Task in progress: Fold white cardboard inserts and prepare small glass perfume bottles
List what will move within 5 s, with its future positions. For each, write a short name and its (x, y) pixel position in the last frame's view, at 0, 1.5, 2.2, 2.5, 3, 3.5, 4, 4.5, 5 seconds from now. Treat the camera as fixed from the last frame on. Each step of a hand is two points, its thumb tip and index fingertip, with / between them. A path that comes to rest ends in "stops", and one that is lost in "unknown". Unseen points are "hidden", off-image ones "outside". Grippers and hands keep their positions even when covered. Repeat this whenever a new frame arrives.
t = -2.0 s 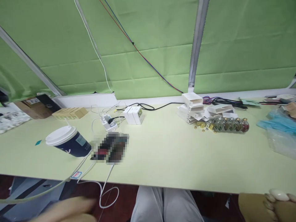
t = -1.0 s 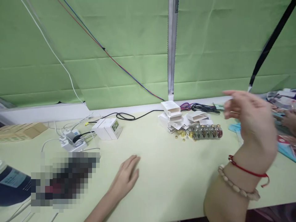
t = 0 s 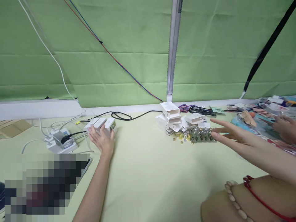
white perfume box with green picture: (109, 126) (138, 145) (139, 145) (137, 143) (138, 146) (137, 144) (139, 145) (137, 145) (142, 147)
left hand: (114, 130)/(104, 125) (140, 149)/(135, 139) (140, 149)/(137, 139) (140, 146)/(135, 140) (141, 148)/(137, 142) (140, 147)/(136, 142) (141, 149)/(136, 142) (141, 149)/(137, 141) (136, 151)/(142, 140)
right hand: (211, 134)/(208, 119) (140, 152)/(137, 143) (142, 150)/(139, 142) (138, 148)/(144, 145) (142, 146)/(141, 143) (138, 146)/(139, 140) (142, 152)/(141, 140) (138, 145)/(143, 147) (145, 145)/(143, 143)

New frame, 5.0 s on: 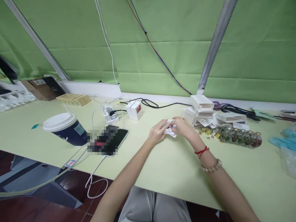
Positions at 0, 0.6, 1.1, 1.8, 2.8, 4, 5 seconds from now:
white perfume box with green picture: (168, 128) (165, 126) (161, 122) (152, 116) (149, 117) stops
round glass perfume bottle: hidden hidden (168, 119) (174, 123) (169, 125) (166, 129) (167, 128)
small silver bottle cap: hidden hidden (174, 113) (176, 115) (171, 116) (168, 117) (171, 118)
left hand: (163, 131)/(169, 123) (164, 126)/(167, 118) (159, 125)/(161, 116) (156, 118)/(146, 111) (170, 126)/(169, 120) (162, 116)/(170, 120) (162, 119)/(172, 124)
right hand: (172, 128)/(170, 126) (167, 125)/(165, 123) (176, 115)/(174, 114) (175, 116)/(174, 114) (170, 118)/(170, 117) (168, 113)/(164, 119) (171, 111)/(173, 116)

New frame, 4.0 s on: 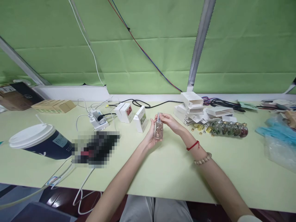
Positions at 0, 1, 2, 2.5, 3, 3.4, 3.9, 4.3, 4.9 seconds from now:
round glass perfume bottle: (159, 130) (159, 129) (156, 128) (160, 128) (160, 128) (160, 128) (160, 129) (163, 130) (184, 141)
small silver bottle cap: (159, 118) (163, 118) hidden hidden (206, 132) (205, 133) (208, 132) (206, 130) hidden
left hand: (153, 118)/(162, 121) (154, 120)/(164, 124) (152, 119)/(160, 124) (154, 119)/(164, 123) (165, 127)/(160, 127) (165, 127)/(160, 127) (165, 128)/(160, 128) (169, 131)/(164, 129) (181, 145)/(180, 134)
right hand: (158, 114)/(155, 120) (162, 112)/(164, 116) (173, 116)/(174, 116) (203, 117)/(203, 117) (201, 133)/(200, 133) (200, 133)/(199, 134) (203, 134)/(202, 131) (206, 133)/(202, 129) (189, 132)/(185, 132)

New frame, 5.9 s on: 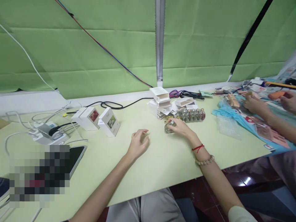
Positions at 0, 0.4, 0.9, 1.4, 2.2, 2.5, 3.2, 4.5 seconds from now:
white perfume box with green picture: (109, 123) (109, 123) (109, 123) (109, 123) (109, 123) (110, 123) (142, 128) (140, 126)
round glass perfume bottle: (170, 127) (177, 129) (194, 124) (208, 122) (208, 116) stops
white cardboard insert: hidden hidden hidden hidden hidden hidden (147, 128) (153, 121)
left hand: (147, 137)/(148, 132) (147, 136)/(148, 133) (148, 137)/(149, 132) (148, 137)/(148, 129) (145, 135)/(142, 125) (121, 125)/(97, 122) (136, 133)/(140, 127) (131, 130)/(135, 123)
right hand: (167, 127)/(168, 125) (176, 121)/(176, 125) (196, 114)/(195, 119) (219, 111)/(215, 115) (210, 111)/(211, 111) (217, 114)/(216, 112) (157, 126)/(155, 125) (162, 122)/(160, 122)

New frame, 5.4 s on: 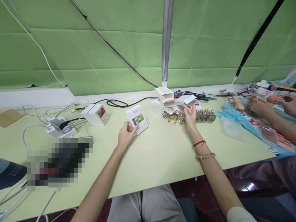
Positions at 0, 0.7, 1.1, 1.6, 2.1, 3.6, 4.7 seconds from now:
white perfume box with green picture: (137, 120) (151, 120) (152, 117) stops
white perfume box with red picture: (99, 115) (99, 115) (99, 115) (96, 113) (98, 113) (124, 120) (147, 135)
left hand: (138, 126)/(132, 126) (145, 128)/(143, 117) (135, 125)/(134, 118) (107, 123)/(101, 115) (104, 124)/(102, 117) (123, 128)/(116, 121) (142, 135)/(143, 128)
right hand: (184, 108)/(193, 104) (183, 111)/(183, 108) (178, 115)/(175, 115) (172, 120)/(171, 120) (171, 121)/(169, 120) (159, 130)/(157, 127) (153, 135)/(155, 137)

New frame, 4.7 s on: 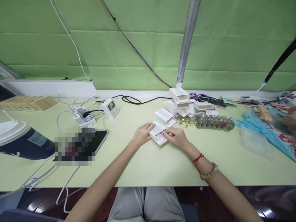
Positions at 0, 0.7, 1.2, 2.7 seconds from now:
left hand: (153, 132)/(154, 125) (153, 131)/(153, 124) (153, 131)/(154, 125) (155, 132)/(163, 126)
right hand: (164, 133)/(165, 136) (163, 137)/(163, 129) (163, 136)/(166, 136) (164, 129)/(163, 126)

